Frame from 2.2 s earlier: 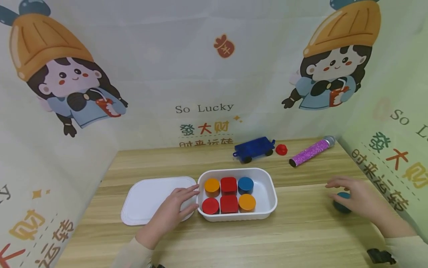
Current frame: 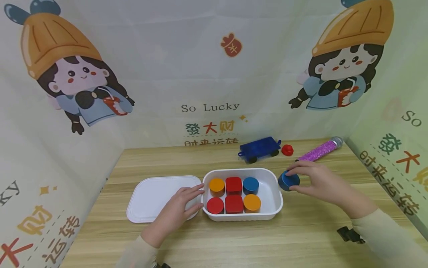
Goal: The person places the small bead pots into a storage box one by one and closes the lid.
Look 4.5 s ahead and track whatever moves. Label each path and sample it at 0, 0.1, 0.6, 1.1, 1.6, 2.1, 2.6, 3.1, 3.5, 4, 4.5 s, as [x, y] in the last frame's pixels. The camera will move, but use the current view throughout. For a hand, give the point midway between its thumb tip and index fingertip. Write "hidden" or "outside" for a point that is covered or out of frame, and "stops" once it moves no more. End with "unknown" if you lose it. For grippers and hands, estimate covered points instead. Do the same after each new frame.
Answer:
round blue bead pot: [289, 180] [283, 180] [269, 189] [268, 194] stops
left hand: [200, 194] [200, 194] [200, 194] [200, 194] [200, 193] [185, 186] [141, 186] [136, 194] [137, 195] [135, 196] [133, 192]
right hand: [278, 180] [272, 180] [259, 188] [256, 193] [264, 186] [268, 188] stops

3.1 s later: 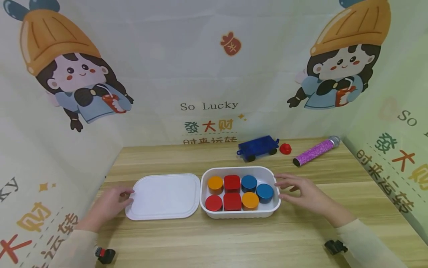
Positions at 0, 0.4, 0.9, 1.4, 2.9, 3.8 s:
white storage box lid: [164, 197] [164, 196] [163, 199] [162, 198] [183, 176] [216, 191]
left hand: [135, 192] [135, 193] [133, 194] [132, 189] [146, 171] [175, 178]
right hand: [266, 186] [267, 186] [267, 187] [267, 187] [266, 187] [256, 185]

